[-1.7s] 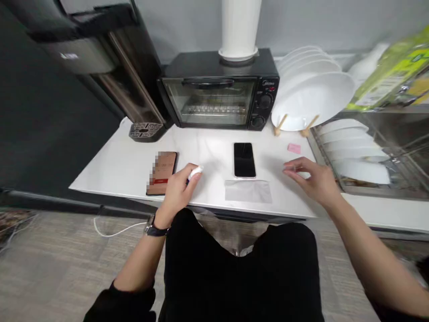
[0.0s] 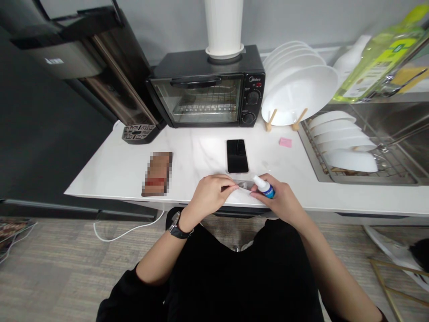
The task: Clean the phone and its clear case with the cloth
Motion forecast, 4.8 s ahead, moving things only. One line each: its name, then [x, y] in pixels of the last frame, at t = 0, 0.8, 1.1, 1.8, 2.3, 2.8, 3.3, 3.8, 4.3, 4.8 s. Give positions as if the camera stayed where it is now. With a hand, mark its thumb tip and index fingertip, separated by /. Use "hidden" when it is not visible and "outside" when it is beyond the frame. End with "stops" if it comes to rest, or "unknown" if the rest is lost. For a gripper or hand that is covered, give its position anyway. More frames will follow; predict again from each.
small spray bottle: [265, 187] [277, 184] [278, 185] [263, 163] [270, 171] [267, 187] [260, 182] hidden hidden hidden
light grey cleaning cloth: [244, 191] [248, 189] [246, 192] [239, 193] [225, 182] [235, 182] [234, 182] [236, 185] stops
left hand: [239, 187]/[239, 191] [237, 187]/[239, 184] [237, 188]/[238, 188] [236, 178]/[238, 184] [226, 174]/[227, 174] [224, 172]/[236, 164] [225, 174]/[237, 165] [227, 175]/[241, 168] stops
right hand: [249, 194]/[254, 189] [260, 185]/[258, 185] [254, 186]/[248, 170] [245, 168]/[245, 164] [259, 170]/[257, 171] [268, 172]/[254, 176] [248, 180]/[241, 165] [248, 181]/[242, 172] [252, 177]/[242, 165] [255, 176]/[244, 168]

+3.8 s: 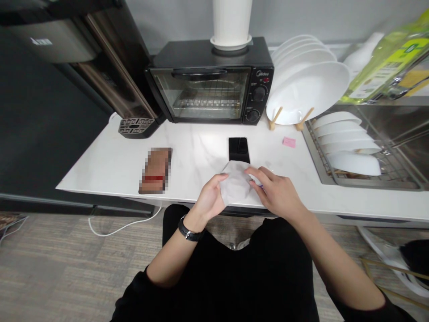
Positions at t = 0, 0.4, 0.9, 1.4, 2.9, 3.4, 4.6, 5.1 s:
pink smartphone with black screen: [239, 150] [239, 150] [239, 150] [239, 150] [239, 150] [239, 150] [240, 125] [238, 126]
left hand: [229, 175]/[244, 168] [230, 175]/[245, 168] [230, 175]/[246, 167] [224, 172]/[239, 164] [231, 175]/[233, 170] [225, 182]/[228, 167] [244, 141]/[238, 129] [241, 148]/[237, 122]
right hand: [251, 181]/[244, 171] [255, 177]/[245, 164] [258, 176]/[246, 167] [297, 156]/[310, 135] [255, 176]/[253, 160] [255, 178]/[258, 161] [236, 144]/[243, 139] [251, 138]/[245, 132]

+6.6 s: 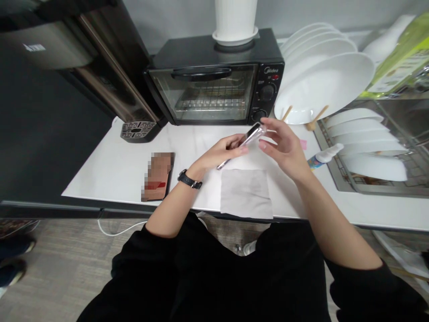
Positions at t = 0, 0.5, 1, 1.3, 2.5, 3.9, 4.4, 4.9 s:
pink smartphone with black screen: [241, 146] [240, 147] [240, 148] [241, 150] [237, 146] [234, 143] [235, 144] [218, 147]
clear phone case: [242, 147] [240, 148] [239, 149] [239, 150] [246, 142] [257, 156] stops
left hand: [250, 149]/[251, 144] [242, 134]/[257, 152] [241, 136]/[256, 151] [240, 135]/[257, 154] [237, 130]/[254, 143] [243, 153]/[235, 133] stops
right hand: [256, 144]/[259, 126] [250, 145]/[263, 134] [249, 145]/[263, 137] [254, 150]/[266, 140] [253, 143]/[262, 135] [265, 142]/[277, 145] stops

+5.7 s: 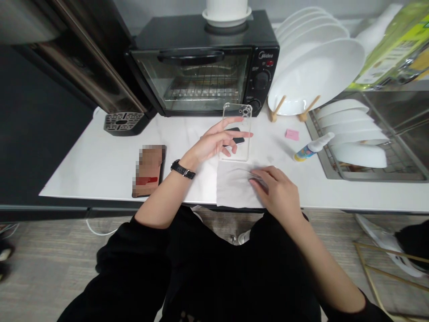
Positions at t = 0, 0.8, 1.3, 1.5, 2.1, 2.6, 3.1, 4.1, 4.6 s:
light grey cleaning cloth: [239, 185] [235, 139] [243, 148] [231, 161] [224, 160] [225, 161] [239, 149] [236, 144] [231, 149]
clear phone case: [235, 132] [234, 132] [236, 143] [239, 139] [239, 139] [238, 139] [238, 139] [233, 136] [234, 134]
left hand: [234, 139]/[243, 119] [231, 121]/[247, 119] [237, 126]/[253, 126] [234, 123]/[250, 123] [233, 125]/[248, 124] [232, 124]/[243, 120] [234, 126]/[246, 119] [228, 120]/[233, 107] [229, 121]/[234, 109]
right hand: [252, 180]/[252, 174] [231, 162]/[227, 134] [227, 176]/[235, 133] [227, 173]/[225, 149] [233, 161]/[226, 162] [224, 184]/[223, 164] [223, 184]/[233, 146] [209, 181]/[233, 144] [207, 176]/[230, 136]

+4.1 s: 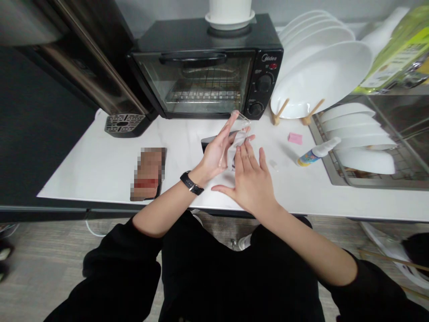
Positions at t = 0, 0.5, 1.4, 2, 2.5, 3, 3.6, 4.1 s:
light grey cleaning cloth: [237, 148] [232, 153] [238, 148] [229, 151] [236, 147] [234, 148] [228, 153] [221, 172]
clear phone case: [235, 140] [235, 138] [241, 145] [239, 143] [239, 148] [239, 145] [240, 140] [241, 137]
left hand: [229, 124]/[235, 110] [230, 124]/[236, 112] [236, 135]/[249, 131] [232, 129]/[242, 125] [237, 129]/[246, 122] unknown
right hand: [209, 186]/[235, 147] [207, 180]/[231, 139] [219, 177]/[236, 138] [211, 188]/[227, 150] [213, 178]/[236, 145] [208, 177]/[231, 141] [208, 181]/[227, 144] [210, 204]/[222, 161]

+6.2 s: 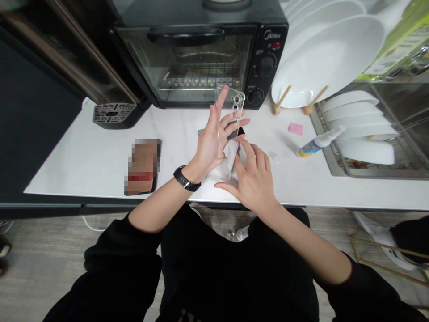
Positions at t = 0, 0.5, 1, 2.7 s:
light grey cleaning cloth: [230, 161] [237, 151] [247, 128] [242, 155]
clear phone case: [230, 120] [237, 129] hidden [233, 128]
left hand: [211, 100]/[224, 88] [228, 109]/[241, 101] unknown
right hand: [213, 182]/[232, 151] [218, 178]/[235, 149] [218, 151]/[241, 120] [228, 180]/[238, 151]

